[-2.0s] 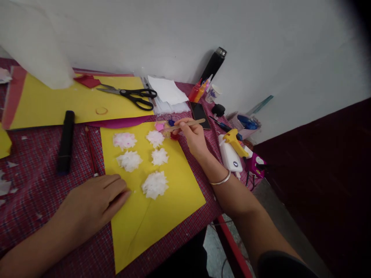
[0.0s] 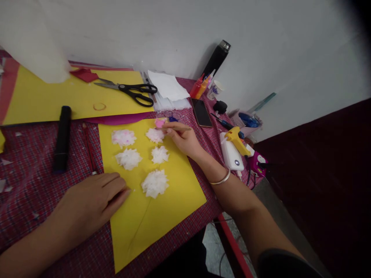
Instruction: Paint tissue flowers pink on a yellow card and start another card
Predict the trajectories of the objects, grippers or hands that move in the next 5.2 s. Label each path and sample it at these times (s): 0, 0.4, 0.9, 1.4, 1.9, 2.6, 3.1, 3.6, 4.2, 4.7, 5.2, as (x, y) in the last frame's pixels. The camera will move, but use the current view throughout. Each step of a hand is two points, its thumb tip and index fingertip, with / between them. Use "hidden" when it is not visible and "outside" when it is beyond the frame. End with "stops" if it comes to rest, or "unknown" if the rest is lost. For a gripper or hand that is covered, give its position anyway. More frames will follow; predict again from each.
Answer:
flat wooden stick: (176, 128) (181, 123) (182, 125) (182, 126) (179, 123) (182, 125) (185, 122) (187, 123) (181, 125) (186, 124) (183, 126)
right hand: (166, 128)/(161, 129) (175, 121)/(170, 122) (175, 122)/(171, 126) (173, 124)/(171, 127) (172, 122)/(168, 123) (170, 125)/(167, 133) (177, 120)/(174, 123) (177, 120)/(175, 125) (173, 124)/(171, 129) (175, 122)/(170, 127) (170, 126)/(169, 133)

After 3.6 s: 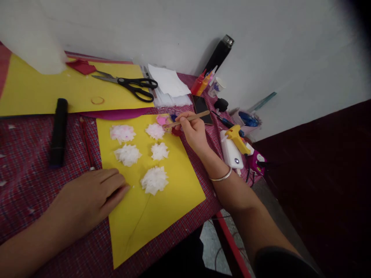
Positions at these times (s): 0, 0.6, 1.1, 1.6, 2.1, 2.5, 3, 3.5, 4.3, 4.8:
right hand: (178, 116)/(176, 122) (173, 120)/(171, 126) (175, 118)/(171, 123) (170, 123)/(169, 130) (170, 122)/(168, 129) (169, 123)/(167, 132) (167, 124)/(167, 133) (166, 125)/(165, 134) (165, 127)/(163, 133) (164, 129)/(163, 134)

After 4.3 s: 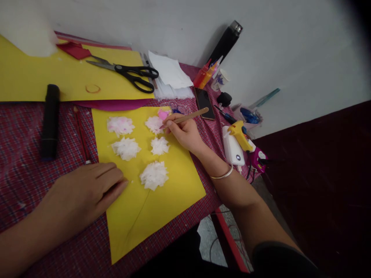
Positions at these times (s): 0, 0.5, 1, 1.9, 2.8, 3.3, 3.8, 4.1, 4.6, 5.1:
right hand: (166, 120)/(164, 127) (164, 122)/(163, 128) (165, 124)/(163, 129) (164, 123)/(163, 127) (163, 123)/(163, 128) (163, 124)/(162, 130) (161, 126)/(161, 131) stops

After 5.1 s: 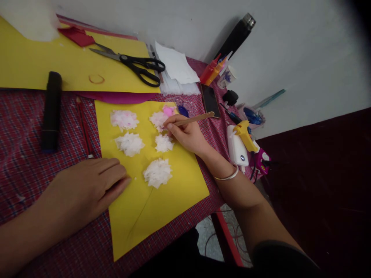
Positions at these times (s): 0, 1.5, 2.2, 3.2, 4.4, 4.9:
flat wooden stick: (188, 120) (186, 125) (186, 125) (262, 98) (205, 104) (196, 107)
right hand: (165, 124)/(165, 129) (164, 128)/(163, 131) (164, 128)/(163, 131) (242, 88)/(232, 91) (205, 96)/(199, 100) (185, 106)/(180, 109)

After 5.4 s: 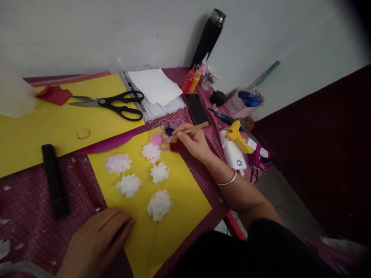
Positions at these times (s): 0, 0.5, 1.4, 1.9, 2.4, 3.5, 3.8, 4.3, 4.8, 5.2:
flat wooden stick: (185, 132) (185, 133) (182, 136) (178, 139) (180, 137) (183, 137) (178, 138) (178, 149) (180, 138) (184, 143)
left hand: (131, 228)/(131, 219) (129, 229)/(128, 218) (131, 228)/(130, 218) (131, 228)/(130, 218) (129, 227)/(130, 219) (125, 227)/(129, 219) (124, 228)/(128, 220) (124, 228)/(128, 219) (125, 227)/(129, 219) (124, 230)/(128, 220)
right hand: (175, 132)/(172, 137) (173, 134)/(170, 137) (168, 138)/(164, 141) (167, 141)/(161, 142) (169, 138)/(165, 141) (172, 138)/(167, 143) (168, 140)/(164, 141) (169, 154)/(168, 160) (170, 140)/(164, 141) (172, 145)/(168, 151)

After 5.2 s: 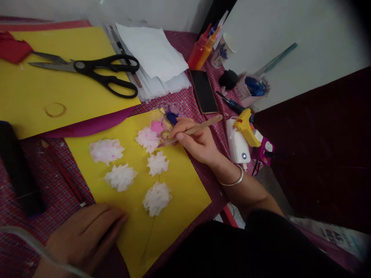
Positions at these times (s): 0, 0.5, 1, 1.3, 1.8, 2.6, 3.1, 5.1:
flat wooden stick: (190, 132) (192, 124) (189, 125) (183, 140) (193, 125) (192, 121) (184, 137) (178, 144)
right hand: (175, 134)/(169, 140) (176, 126)/(169, 129) (175, 127)/(168, 132) (169, 147)/(166, 156) (176, 133)/(172, 137) (179, 122)/(173, 128) (170, 144)/(170, 152) (162, 152)/(159, 157)

